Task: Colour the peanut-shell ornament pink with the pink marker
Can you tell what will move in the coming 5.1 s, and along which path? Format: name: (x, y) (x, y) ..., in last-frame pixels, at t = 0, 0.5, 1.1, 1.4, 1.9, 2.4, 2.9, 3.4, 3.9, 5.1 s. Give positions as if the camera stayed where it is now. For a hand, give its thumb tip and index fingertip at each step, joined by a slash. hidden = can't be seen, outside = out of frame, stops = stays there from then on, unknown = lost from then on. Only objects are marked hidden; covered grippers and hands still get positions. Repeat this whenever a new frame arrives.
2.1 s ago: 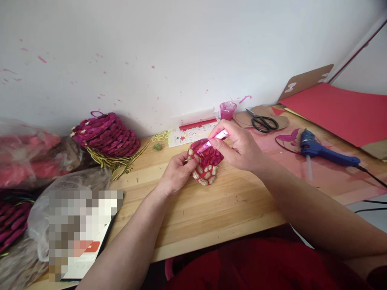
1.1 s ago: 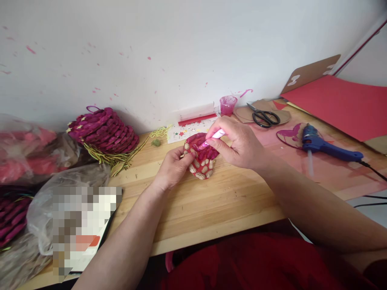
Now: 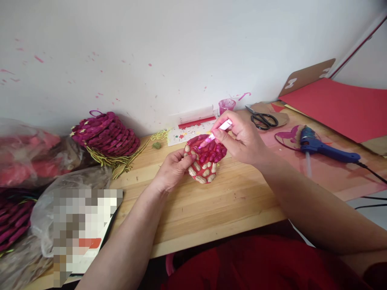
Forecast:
pink peanut-shell ornament: (204, 158) (206, 159) (205, 158) (208, 160) (207, 160) (207, 159) (206, 157) (203, 154) (202, 152) (201, 148)

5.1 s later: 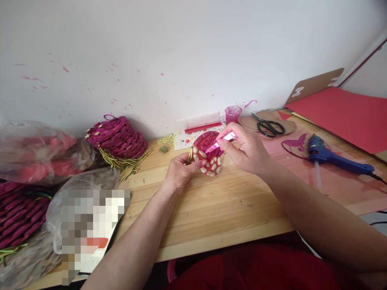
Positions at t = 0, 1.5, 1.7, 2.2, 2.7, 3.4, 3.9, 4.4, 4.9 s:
pink and white marker: (221, 143) (221, 142) (220, 142) (220, 144) (218, 143) (223, 140) (220, 144) (219, 144) (244, 93)
left hand: (211, 161)/(205, 156) (208, 156)/(201, 157) (210, 161)/(203, 158) (208, 160)/(200, 160) (209, 161)/(202, 156) (209, 161)/(203, 160) (205, 164)/(203, 156) (202, 162)/(201, 154) (195, 153)/(193, 151)
right hand: (218, 140)/(220, 142) (218, 140)/(220, 142) (218, 141)/(220, 142) (217, 142)/(219, 143) (217, 142)/(218, 143) (222, 135)/(223, 139) (217, 143)/(218, 145) (217, 146)/(217, 148) (239, 95)/(241, 97)

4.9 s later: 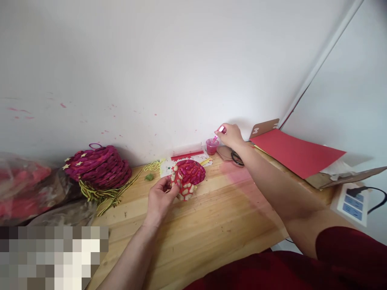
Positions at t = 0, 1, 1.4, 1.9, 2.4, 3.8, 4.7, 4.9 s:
pink peanut-shell ornament: (187, 178) (190, 174) (200, 174) (201, 175) (202, 176) stops
pink and white marker: (220, 131) (220, 134) (219, 156) (212, 170) (214, 172) (213, 174) (212, 178) (215, 173)
left hand: (181, 182)/(179, 179) (185, 180)/(181, 178) (196, 179)/(194, 174) (196, 182)/(197, 175) (196, 183)/(198, 176) (197, 182)/(197, 174) (197, 184)/(199, 175) (199, 185)/(201, 176)
right hand: (216, 132)/(217, 134) (218, 134)/(219, 136) (218, 151)/(219, 153) (210, 170)/(210, 171) (212, 171)/(212, 173) (212, 176)/(210, 176) (210, 179)/(210, 181) (213, 173)/(214, 176)

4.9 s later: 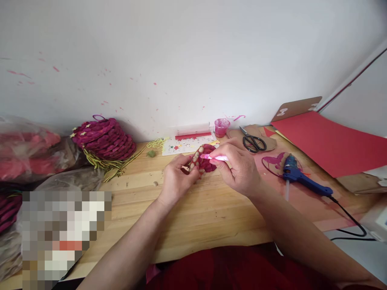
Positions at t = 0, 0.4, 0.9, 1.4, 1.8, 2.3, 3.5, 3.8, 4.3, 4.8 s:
pink and white marker: (214, 157) (222, 148) (222, 148) (222, 148) (223, 147) (222, 149) stops
left hand: (197, 168)/(201, 159) (198, 167)/(200, 159) (199, 165)/(199, 159) (203, 162)/(196, 161) (204, 162)/(196, 160) (203, 163)/(197, 159) (201, 162)/(199, 159) (202, 162)/(197, 157) (204, 163)/(199, 159) (200, 163)/(198, 157)
right hand: (212, 158)/(212, 160) (221, 148)/(221, 149) (223, 146)/(223, 148) (223, 147)/(223, 148) (223, 147)/(222, 148) (221, 148)/(219, 149) (221, 148)/(222, 150) (220, 149)/(220, 151) (220, 149)/(220, 151) (218, 151)/(216, 153)

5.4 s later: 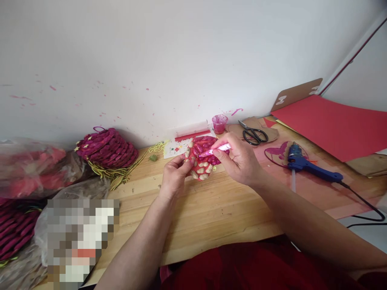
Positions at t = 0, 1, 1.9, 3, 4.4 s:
right hand: (215, 149)/(214, 151) (216, 147)/(215, 149) (215, 148)/(215, 149) (208, 156)/(209, 158) (216, 146)/(217, 147)

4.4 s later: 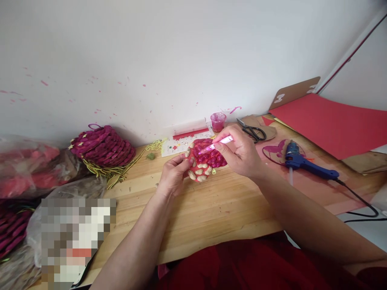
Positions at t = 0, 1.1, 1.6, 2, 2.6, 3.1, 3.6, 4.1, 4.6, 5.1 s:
pink peanut-shell ornament: (204, 159) (204, 158) (201, 157) (201, 158) (203, 158) (202, 159) (204, 159) (199, 151) (187, 145) (186, 145)
pink and white marker: (216, 145) (215, 145) (209, 152) (209, 152) (214, 145) (211, 151) (214, 148) (224, 134) (228, 103) (222, 111)
left hand: (199, 159)/(192, 158) (198, 159)/(192, 157) (197, 157)/(192, 156) (197, 157)/(191, 157) (198, 159)/(192, 158) (198, 159)/(191, 158) (199, 159)/(192, 158) (192, 155)/(187, 155) (183, 151)/(177, 153) (182, 151)/(177, 151)
right hand: (214, 143)/(215, 145) (214, 144)/(214, 145) (207, 150)/(209, 152) (208, 150)/(209, 152) (213, 145)/(214, 146) (209, 149)/(211, 150) (212, 146)/(213, 147) (224, 131)/(225, 131) (227, 101)/(228, 103) (217, 116)/(222, 115)

